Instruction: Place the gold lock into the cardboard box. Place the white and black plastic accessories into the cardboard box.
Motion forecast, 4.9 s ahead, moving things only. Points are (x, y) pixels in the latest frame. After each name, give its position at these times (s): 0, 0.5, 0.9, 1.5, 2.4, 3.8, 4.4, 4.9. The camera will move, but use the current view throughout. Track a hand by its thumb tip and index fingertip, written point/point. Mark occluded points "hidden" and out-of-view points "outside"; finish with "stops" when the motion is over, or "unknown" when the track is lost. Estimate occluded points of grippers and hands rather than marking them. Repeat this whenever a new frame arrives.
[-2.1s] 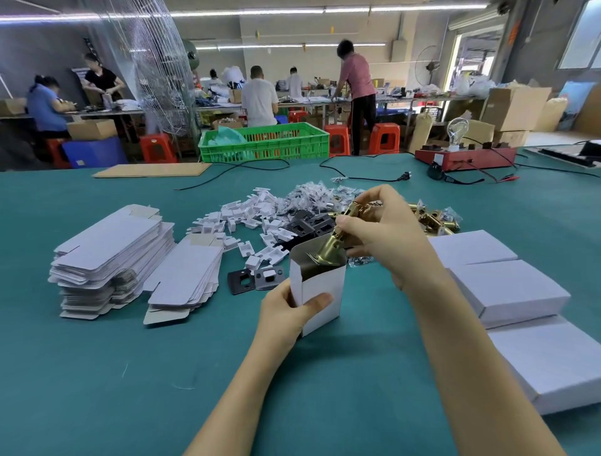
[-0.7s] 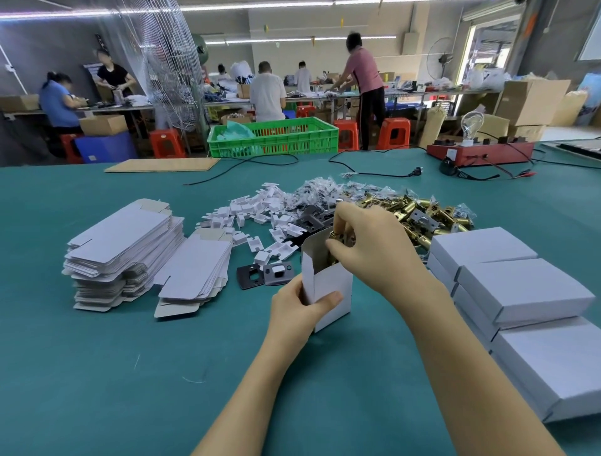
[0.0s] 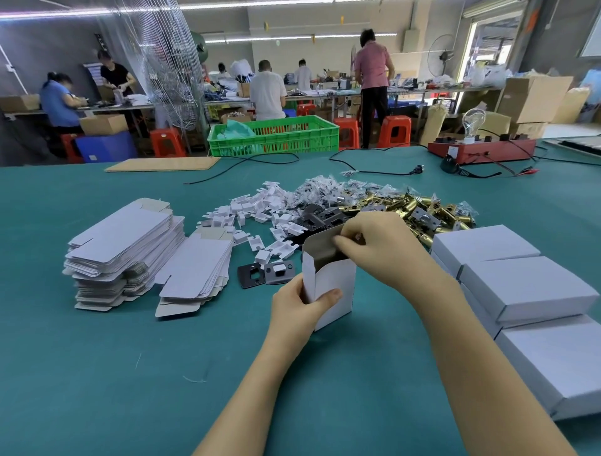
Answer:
white cardboard box: (330, 280) (301, 267) (255, 265) (260, 262) (282, 264) (335, 282) (277, 263) (284, 264)
white plastic accessory: hidden hidden hidden (288, 246) (373, 245) hidden hidden hidden
left hand: (342, 290)/(334, 276) (310, 276)/(297, 290) (266, 269)/(261, 284) (271, 268)/(264, 282) (293, 272)/(285, 282) (346, 299)/(343, 273) (292, 270)/(285, 269) (298, 272)/(292, 272)
right hand: (338, 233)/(349, 247) (400, 204)/(386, 238) (382, 227)/(377, 248) (288, 242)/(301, 245) (385, 233)/(373, 240) (334, 237)/(332, 243) (346, 259)/(360, 254) (333, 277)/(337, 278)

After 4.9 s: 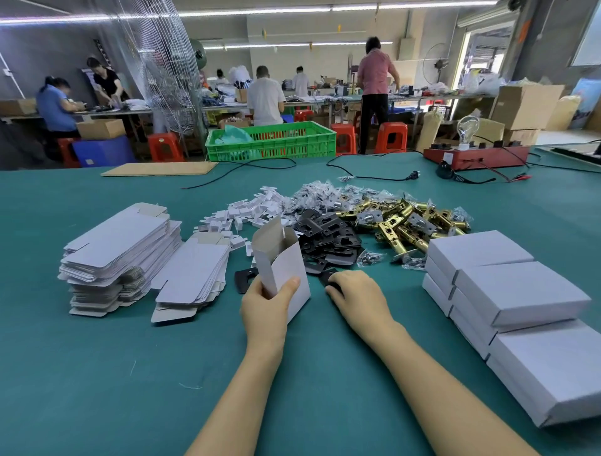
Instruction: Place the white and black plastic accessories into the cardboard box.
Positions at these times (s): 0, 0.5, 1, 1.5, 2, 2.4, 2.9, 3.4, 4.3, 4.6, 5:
white cardboard box: (281, 269) (317, 267) (322, 277) (336, 286) (332, 290) (331, 285) (290, 271) (299, 270) stops
black plastic plate: (330, 278) (345, 280) (377, 246) (358, 241) (332, 265) hidden hidden hidden hidden hidden hidden
left hand: (295, 277)/(289, 277) (323, 290)/(314, 289) (333, 295)/(323, 277) (344, 307)/(341, 282) (343, 305)/(341, 276) (343, 306)/(340, 280) (307, 280)/(296, 273) stops
right hand: (330, 282)/(334, 283) (341, 277)/(351, 277) (386, 237)/(381, 243) (369, 228)/(361, 229) (332, 245)/(320, 245) (350, 234)/(346, 235) (410, 213)/(408, 225) (352, 200)/(358, 207) (328, 211)/(327, 213) (349, 209)/(351, 218) (387, 244)/(383, 236)

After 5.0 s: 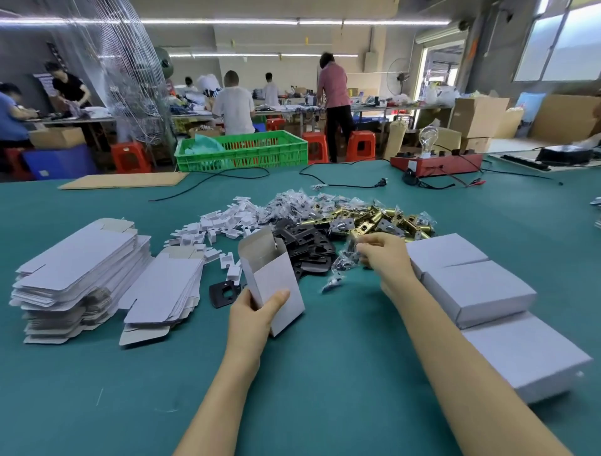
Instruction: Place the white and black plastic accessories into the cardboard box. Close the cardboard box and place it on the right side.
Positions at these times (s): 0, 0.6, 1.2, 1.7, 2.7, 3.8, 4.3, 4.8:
white cardboard box: (272, 281) (308, 292) (305, 297) (302, 299) (307, 293) (310, 301) (311, 302) (313, 307)
small bag of screws: (351, 248) (335, 247) (301, 274) hidden hidden hidden hidden hidden
left hand: (286, 291)/(276, 282) (321, 313)/(314, 284) (317, 310)/(315, 283) (313, 308)/(312, 286) (317, 302)/(303, 279) (296, 280)/(303, 261) (295, 277)/(302, 258) (311, 284)/(311, 276)
right hand: (359, 250)/(355, 243) (339, 232)/(334, 231) (305, 265)/(302, 267) (293, 267)/(290, 271) (328, 273)/(306, 276) (328, 265)/(297, 269) (326, 270)/(316, 252) (333, 283)/(319, 278)

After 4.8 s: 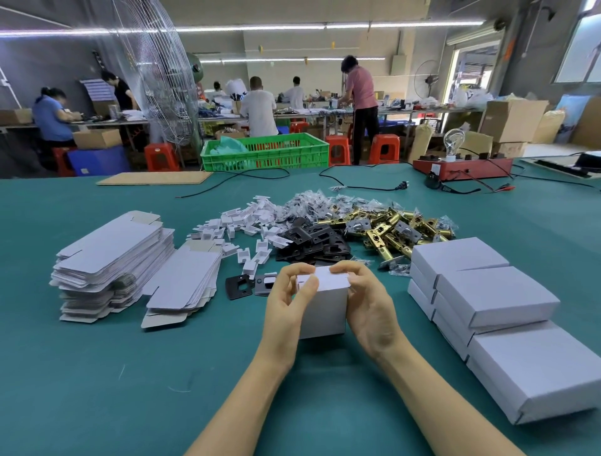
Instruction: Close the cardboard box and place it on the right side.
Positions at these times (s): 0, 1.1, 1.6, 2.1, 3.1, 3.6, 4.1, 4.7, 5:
white cardboard box: (322, 302) (321, 301) (322, 299) (322, 295) (326, 308) (346, 295) (540, 349) (523, 343) (552, 349)
left hand: (321, 278)/(321, 271) (305, 277)/(316, 269) (311, 284)/(317, 272) (315, 287)/(315, 266) (313, 298)/(319, 296) (298, 297)/(312, 310) (315, 288)/(326, 314) (316, 290)/(326, 312) (317, 294)/(325, 312)
right hand: (343, 279)/(330, 273) (334, 276)/(330, 269) (332, 280)/(332, 279) (320, 287)/(328, 269) (303, 331)/(329, 270) (324, 309)/(336, 243) (503, 358)/(555, 317) (484, 349)/(534, 307) (354, 267)/(377, 285)

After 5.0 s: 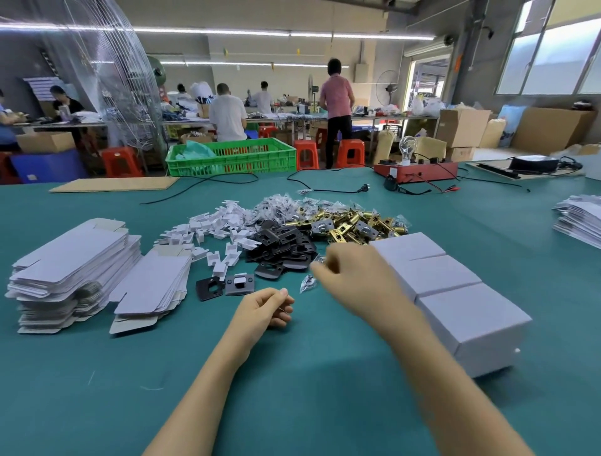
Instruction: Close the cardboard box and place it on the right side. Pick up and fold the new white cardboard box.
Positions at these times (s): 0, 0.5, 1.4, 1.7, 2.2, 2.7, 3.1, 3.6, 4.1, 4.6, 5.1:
white cardboard box blank: (152, 281) (152, 281) (163, 265) (280, 248) (280, 265) (292, 263) (295, 266) (285, 270) (283, 275) (287, 289) (289, 285)
left hand: (284, 290)/(292, 305) (246, 281)/(245, 268) (160, 279)/(169, 278) (258, 282)/(260, 273) (264, 288)/(253, 273) (262, 281)/(268, 280) (265, 279)/(271, 276) (298, 306)/(259, 258) (300, 312)/(251, 263) (296, 281)/(262, 274) (268, 277)/(272, 284)
right hand: (314, 261)/(334, 276) (284, 294)/(306, 310) (291, 287)/(302, 306) (286, 270)/(287, 283) (293, 277)/(288, 268) (329, 222)/(333, 217) (308, 254)/(319, 245) (296, 249)/(304, 251) (289, 269)/(299, 266) (280, 254)/(284, 251) (294, 245)/(300, 238)

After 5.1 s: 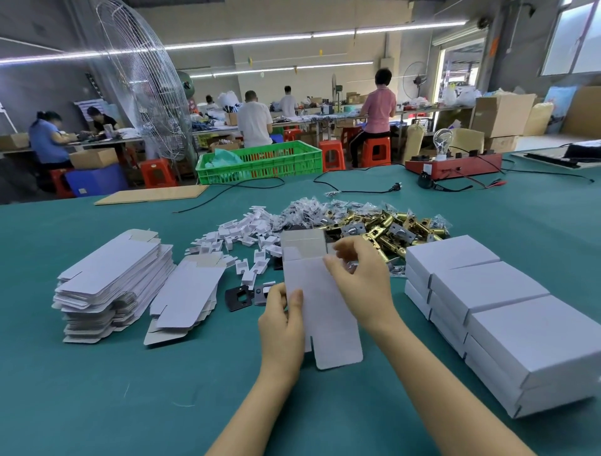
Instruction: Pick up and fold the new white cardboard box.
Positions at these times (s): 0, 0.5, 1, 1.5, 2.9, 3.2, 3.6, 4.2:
white cardboard box blank: (320, 298) (304, 271) (298, 273) (290, 270) (310, 287) (306, 276) (314, 275) (301, 285)
left hand: (297, 288)/(302, 296) (274, 277)/(285, 269) (320, 289)/(261, 258) (294, 276)/(265, 255) (285, 262)/(294, 281) (292, 261)/(296, 261) (297, 264)/(292, 231) (280, 258)/(277, 259)
right hand: (324, 254)/(330, 246) (309, 262)/(319, 239) (297, 268)/(304, 263) (283, 277)/(286, 276) (329, 242)/(335, 281) (330, 230)/(306, 239) (343, 229)/(314, 239) (322, 241)/(289, 246)

